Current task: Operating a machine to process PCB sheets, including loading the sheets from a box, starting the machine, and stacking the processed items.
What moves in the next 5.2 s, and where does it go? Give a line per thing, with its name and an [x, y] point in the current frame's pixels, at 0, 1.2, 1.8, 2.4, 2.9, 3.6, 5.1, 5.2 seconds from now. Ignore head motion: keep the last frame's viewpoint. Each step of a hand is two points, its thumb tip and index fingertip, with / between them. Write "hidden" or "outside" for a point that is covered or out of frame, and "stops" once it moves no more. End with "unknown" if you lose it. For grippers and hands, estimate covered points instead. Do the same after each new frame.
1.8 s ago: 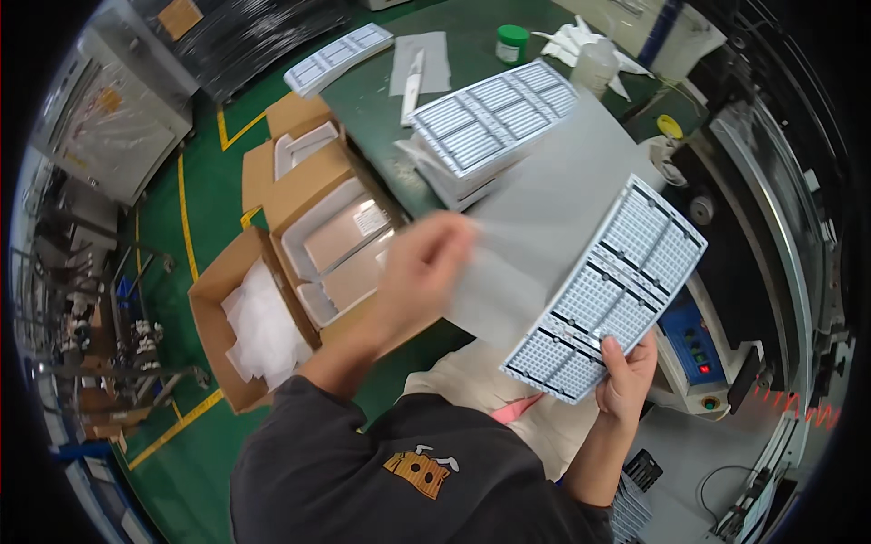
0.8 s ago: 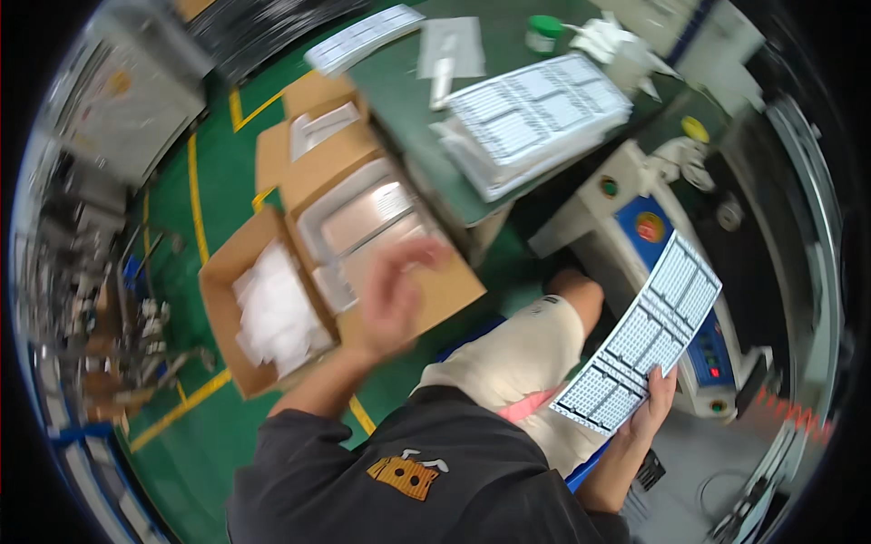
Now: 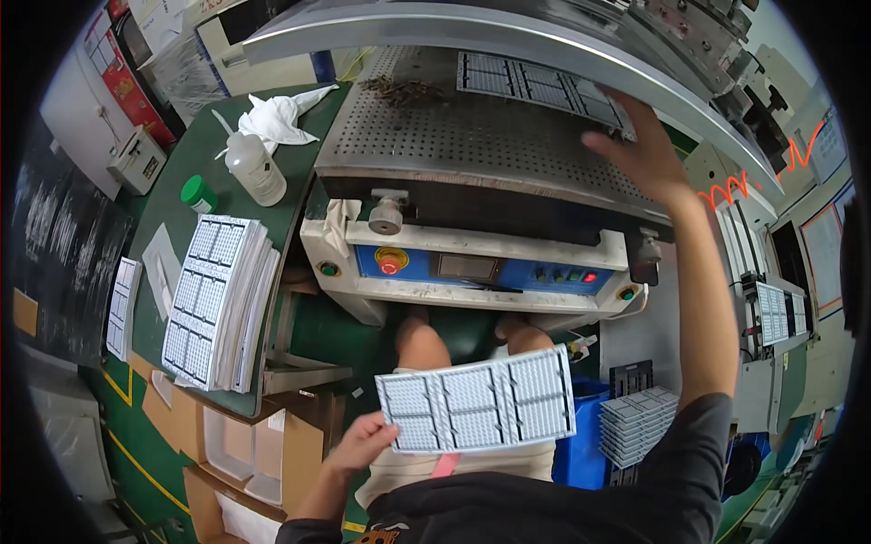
white PCB sheet with black grid: [476, 405] [513, 397] [556, 79] [544, 86] [542, 89] [563, 89] hidden hidden
white PCB sheet with black grid: [543, 87] [552, 169] [551, 172] [551, 172] [551, 172] [551, 172] [514, 335] [518, 352]
left hand: [391, 426]/[409, 421] [398, 400]/[425, 389] [469, 65]/[454, 76] [461, 78]/[440, 83] [454, 79]/[432, 84] [385, 134]/[376, 109] [482, 424]/[478, 391] [479, 417]/[477, 382]
right hand: [597, 130]/[612, 91] [606, 194]/[603, 110] [619, 112]/[628, 106] [611, 113]/[618, 102] [612, 115]/[615, 106] [719, 208]/[720, 193] [565, 394]/[548, 371] [582, 400]/[563, 381]

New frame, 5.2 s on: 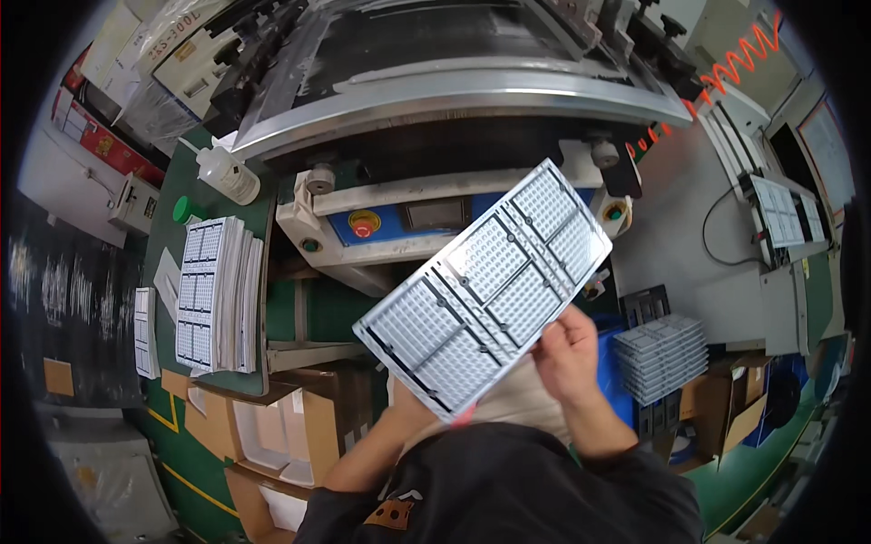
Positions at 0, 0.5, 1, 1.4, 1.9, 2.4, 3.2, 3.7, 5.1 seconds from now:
white PCB sheet with black grid: [490, 286] [538, 302] [523, 308] [505, 332] [501, 344] [617, 373] [663, 378] [662, 377] hidden
right hand: [554, 324]/[532, 306] [591, 329]/[568, 309] [585, 333]/[555, 310] [576, 369]/[541, 346] [582, 395]/[547, 369] [650, 406]/[632, 406] [671, 387]/[661, 393] [670, 381]/[659, 388] [410, 366]/[399, 356]

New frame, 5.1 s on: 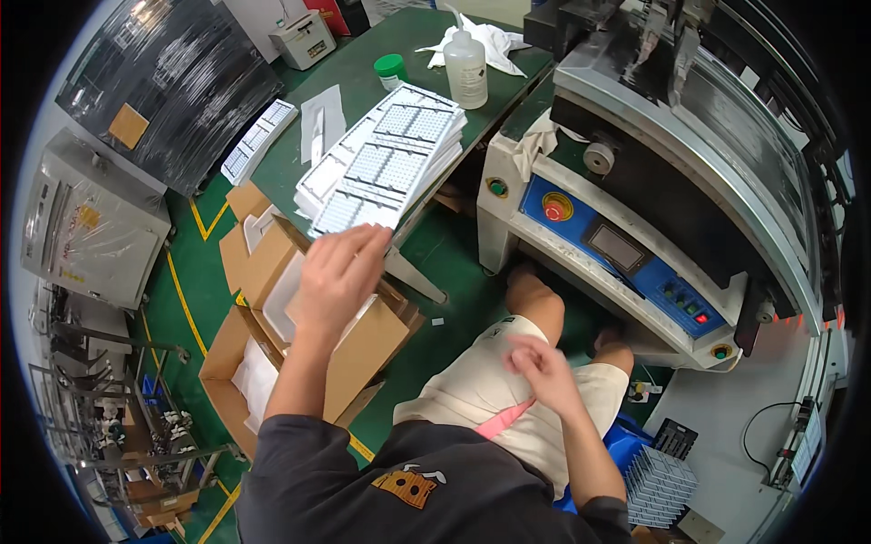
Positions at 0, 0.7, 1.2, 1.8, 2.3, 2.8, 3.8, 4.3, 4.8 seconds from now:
white PCB sheet with black grid: hidden hidden hidden hidden hidden [741, 127] [746, 139] [737, 199] [731, 199]
white PCB sheet with black grid: [388, 163] [480, 279] [515, 345] [529, 350] [656, 344] [590, 351] [574, 386] [619, 342] [754, 142]
thin white separator paper: hidden [402, 273] [257, 351] [265, 384] [265, 384] [265, 384] hidden hidden hidden
left hand: [375, 254]/[382, 230] [371, 293]/[366, 269] [259, 352]/[268, 353] [236, 366]/[226, 370] [556, 397]/[576, 376] [516, 345]/[532, 345] [505, 369]/[518, 372] [529, 317]/[546, 314] [678, 85]/[662, 93]
right hand: [515, 355]/[509, 339] [483, 312]/[479, 281] [522, 371]/[523, 340] [536, 369]/[538, 346] [642, 381]/[655, 351] [769, 292]/[772, 290] [763, 172]/[781, 130] [770, 227]/[790, 172] [803, 198]/[804, 197]

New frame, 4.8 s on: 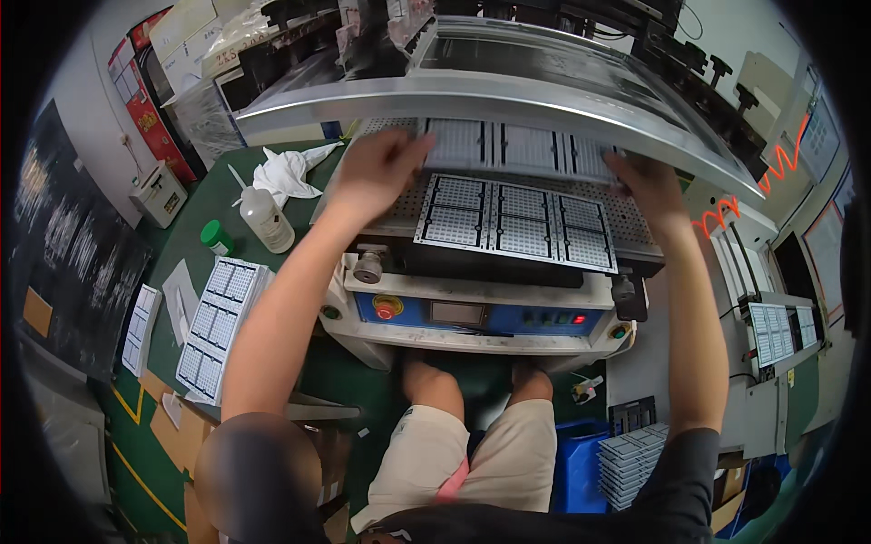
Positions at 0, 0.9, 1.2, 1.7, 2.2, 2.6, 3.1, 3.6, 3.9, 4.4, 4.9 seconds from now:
white PCB sheet with black grid: [521, 222] [521, 222] [521, 222] [521, 222] [525, 223] [513, 336] [501, 414] [532, 398] [530, 405] [516, 433] [511, 467]
left hand: [421, 152]/[414, 167] [433, 142]/[414, 146] [430, 143]/[411, 149] [405, 256]/[410, 245] [468, 245]/[478, 250] [467, 388]/[477, 376] [406, 415]/[438, 406] [453, 438]/[475, 407] [451, 439]/[476, 408] [428, 463]/[458, 429] [411, 516]/[438, 472]
right hand: [610, 161]/[617, 155] [588, 159]/[592, 147] [585, 155]/[590, 145] [683, 313]/[677, 294] [589, 328]/[620, 329] [551, 395]/[550, 365] [566, 432]/[545, 416] [585, 416]/[562, 395] [584, 419]/[562, 394] [575, 445]/[556, 416] [568, 497]/[552, 464]

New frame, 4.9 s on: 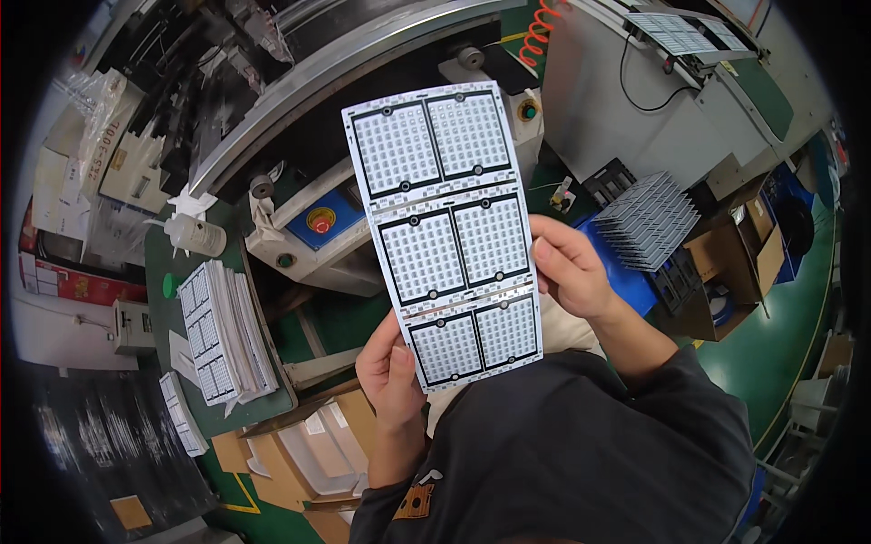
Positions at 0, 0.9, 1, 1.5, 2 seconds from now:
white PCB sheet with black grid: [452, 242] [704, 260] [683, 258] [665, 246] [672, 232]
left hand: [397, 352]/[401, 297] [510, 287]/[515, 273] [519, 287]/[523, 273] unknown
right hand: [537, 242]/[498, 221] [708, 270]/[699, 280] [691, 266]/[683, 277] [665, 251]/[660, 254] [669, 209]/[672, 205]

